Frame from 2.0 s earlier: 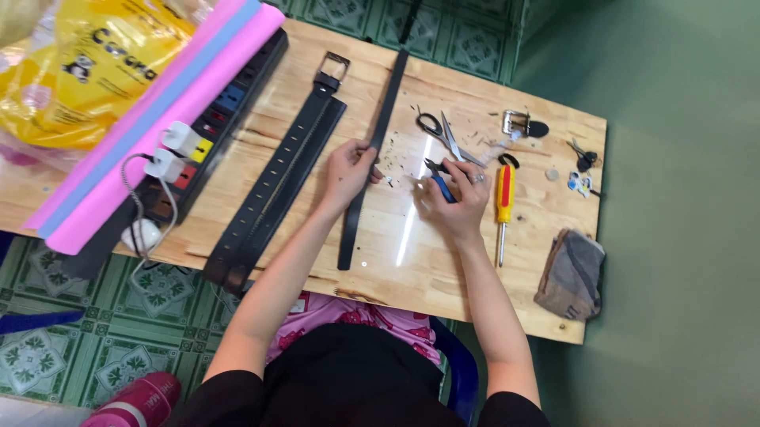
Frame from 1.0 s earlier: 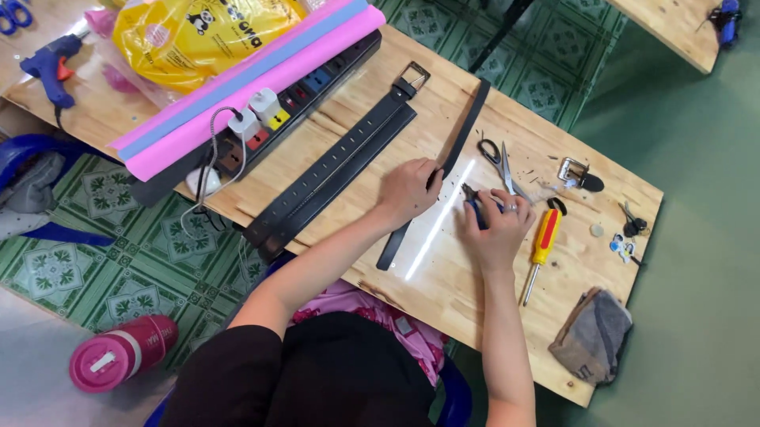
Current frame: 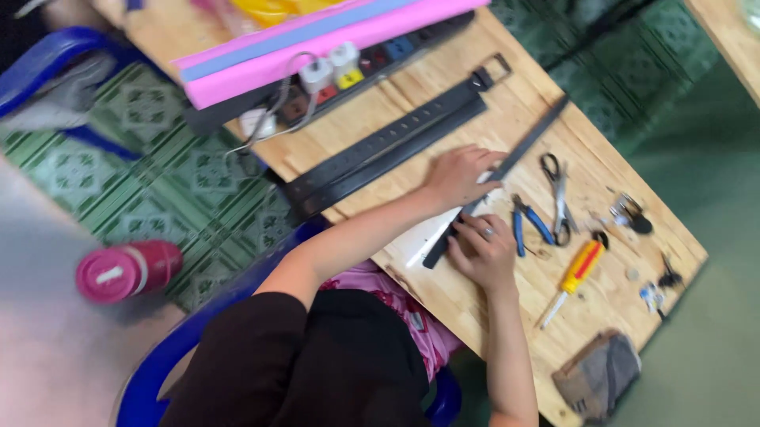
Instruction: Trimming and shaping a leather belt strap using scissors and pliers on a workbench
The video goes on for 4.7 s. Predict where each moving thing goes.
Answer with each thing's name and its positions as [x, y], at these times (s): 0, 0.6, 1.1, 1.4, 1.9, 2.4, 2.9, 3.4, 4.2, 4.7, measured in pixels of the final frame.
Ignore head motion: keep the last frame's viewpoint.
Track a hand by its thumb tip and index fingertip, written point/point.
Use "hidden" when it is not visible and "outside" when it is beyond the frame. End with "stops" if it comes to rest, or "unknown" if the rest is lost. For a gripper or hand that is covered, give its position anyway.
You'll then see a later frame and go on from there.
narrow black leather belt: [489, 184] [478, 181] [519, 276] [517, 284] [526, 263] [526, 243] [490, 216] [493, 214] [497, 210] [497, 210]
left hand: [498, 186]/[506, 156] [484, 192]/[496, 169] [508, 330]/[524, 324] [497, 313]/[510, 315] [513, 264]/[538, 272] [534, 226]/[556, 241] [505, 208]/[546, 222] [496, 222]/[515, 227] [501, 214]/[541, 192] [514, 188]/[556, 160]
right hand: [448, 236]/[454, 227] [484, 237]/[485, 261] [527, 255]/[526, 242] [503, 317]/[500, 318] [475, 373]/[474, 358] [490, 377]/[493, 385] [466, 374]/[463, 367] [459, 376]/[459, 368] [491, 385]/[484, 370] [518, 305]/[518, 298]

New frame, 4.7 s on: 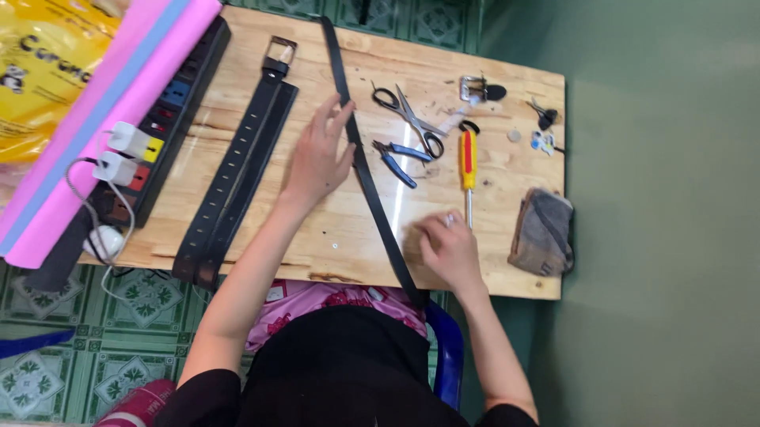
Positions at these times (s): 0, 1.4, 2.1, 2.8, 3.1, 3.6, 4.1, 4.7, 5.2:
blue-handled cutting pliers: [399, 159] [402, 140] [418, 144] [421, 144] [398, 153] [393, 156] [392, 161] [400, 153] [399, 153]
left hand: [350, 145]/[352, 103] [357, 134]/[354, 124] [343, 138]/[350, 112] [310, 120]/[306, 97] [348, 139]/[355, 122] [368, 156]/[366, 132] [368, 150]/[364, 148] [352, 134]/[350, 134] [363, 147]/[363, 130]
right hand: [422, 235]/[416, 229] [399, 151]/[398, 133] [408, 147]/[419, 124] [410, 150]/[425, 128] [386, 165]/[406, 130] [385, 166]/[398, 138] [383, 166]/[393, 147] [391, 161]/[405, 140] [390, 157]/[402, 138]

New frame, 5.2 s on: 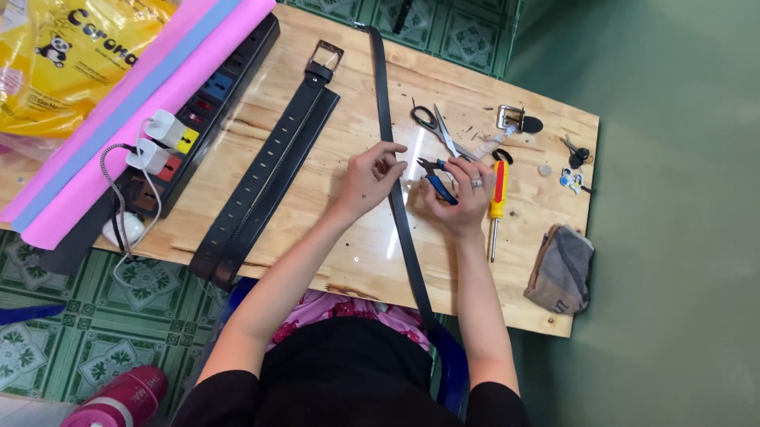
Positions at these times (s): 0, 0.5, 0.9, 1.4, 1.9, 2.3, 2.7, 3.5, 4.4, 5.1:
blue-handled cutting pliers: [438, 178] [428, 183] [444, 177] [455, 177] [441, 184] [449, 186] [456, 190] [453, 192] [441, 189] [544, 190]
left hand: [402, 166]/[405, 150] [409, 166]/[408, 165] [389, 147]/[395, 155] [405, 165]/[412, 151] [413, 168]/[417, 163] [420, 170]/[423, 159] [414, 173]/[419, 145] [413, 177]/[415, 143] [411, 174]/[415, 142] [378, 149]/[382, 139]
right hand: [430, 181]/[445, 165] [417, 187]/[428, 172] [434, 181]/[448, 166] [438, 180]/[453, 162] [424, 187]/[433, 170] [427, 191]/[438, 170] [431, 192]/[438, 172] [429, 195]/[435, 173] [423, 191]/[435, 170] [524, 189]/[545, 171]

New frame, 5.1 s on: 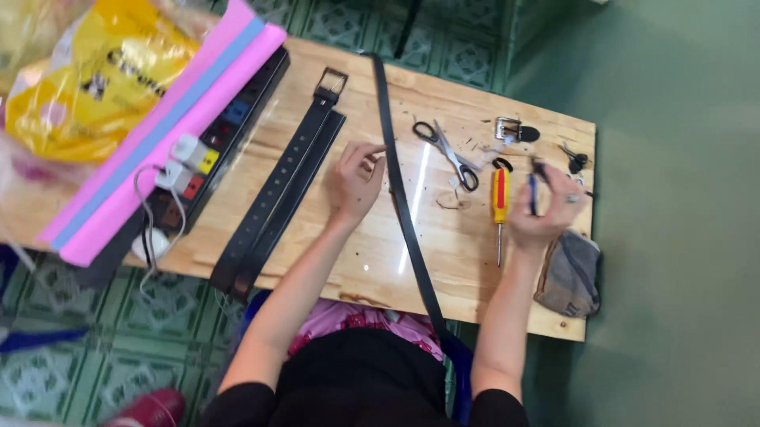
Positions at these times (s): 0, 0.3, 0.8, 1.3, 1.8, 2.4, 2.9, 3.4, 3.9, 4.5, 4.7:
narrow black leather belt: [399, 196] [399, 196] [399, 196] [403, 193] [362, 192] [308, 187] [291, 182] [294, 180] [296, 179] [301, 179] [306, 179]
blue-handled cutting pliers: [538, 184] [552, 211] [535, 225] stops
small clear plastic ruler: [488, 158] [488, 158] [488, 158] [488, 158] [469, 162] [471, 203] [409, 228] [418, 209] [405, 158] [364, 152] [416, 147]
left hand: [384, 159]/[387, 149] [387, 158]/[398, 154] [399, 187]/[415, 189] [405, 212]/[411, 215] [367, 201]/[380, 202] [322, 183]/[316, 187] [301, 183]/[295, 182] [300, 181]/[289, 181] [305, 185]/[294, 185] [311, 190]/[322, 179] [314, 187]/[326, 176]
right hand: [523, 188]/[542, 170] [538, 214]/[561, 202] [524, 231]/[545, 220] [498, 170]/[486, 162] [485, 153]/[485, 154] [448, 219]/[446, 216] [393, 243]/[389, 242] [388, 223]/[388, 222] [401, 187]/[403, 182] [361, 173]/[364, 167] [413, 169]/[418, 164]

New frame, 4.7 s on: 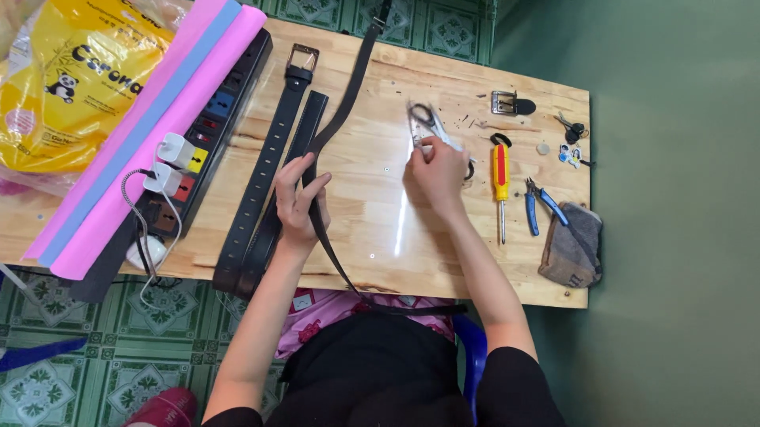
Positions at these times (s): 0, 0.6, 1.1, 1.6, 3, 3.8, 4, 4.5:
narrow black leather belt: [309, 176] [314, 174] [325, 175] [326, 175] [301, 166] [313, 173] [308, 173] [299, 172]
black-handled scissors: [438, 133] [438, 133] [438, 133] [444, 131] [344, 178] [347, 185] stops
small clear plastic ruler: [414, 130] [424, 148] [477, 132] [448, 134] [351, 184] [432, 149] [436, 124] [352, 123]
left hand: [321, 185]/[331, 172] [325, 186]/[336, 173] [338, 184]/[346, 177] [337, 184]/[347, 176] [312, 181]/[322, 168] [321, 189]/[330, 172] [318, 190]/[324, 171] [305, 190]/[315, 166]
right hand: [414, 154]/[418, 148] [427, 161]/[427, 168] [493, 154]/[494, 148] [451, 152]/[462, 143] [353, 205]/[361, 188] [445, 155]/[445, 157] [447, 129]/[448, 130] [359, 138]/[360, 136]

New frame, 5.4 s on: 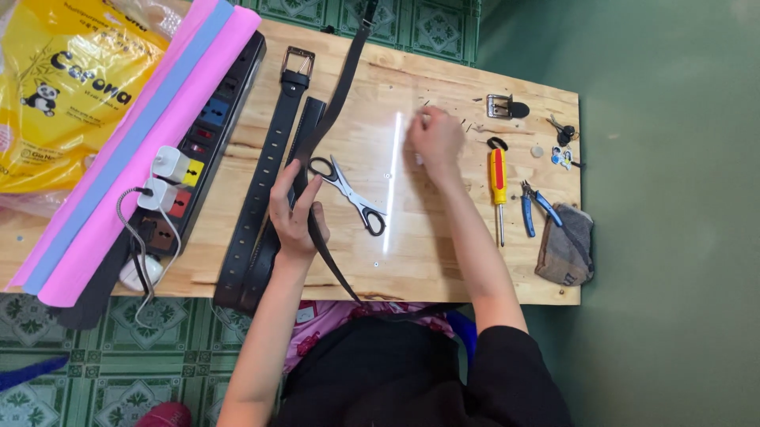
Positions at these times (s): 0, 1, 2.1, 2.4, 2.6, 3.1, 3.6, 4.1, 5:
narrow black leather belt: [299, 178] [317, 173] [306, 171] [311, 172] [314, 174] [317, 173] [360, 189] [437, 193] [395, 199]
small clear plastic ruler: [419, 128] [434, 110] [412, 87] [453, 101] [446, 122] [461, 90] [454, 119] [564, 77] [529, 134]
left hand: [314, 203]/[322, 175] [330, 195]/[339, 174] [318, 194]/[325, 172] [326, 195]/[332, 173] [330, 195]/[335, 173] [330, 199]/[335, 176] [376, 202]/[374, 188] [439, 238]/[450, 219] [365, 260]/[405, 240]
right hand: [413, 121]/[414, 118] [431, 107]/[432, 105] [415, 102]/[414, 101] [451, 100]/[453, 96] [444, 122]/[448, 111] [462, 99]/[461, 97] [443, 125]/[445, 115] [549, 97]/[553, 93] [527, 179]/[524, 171]

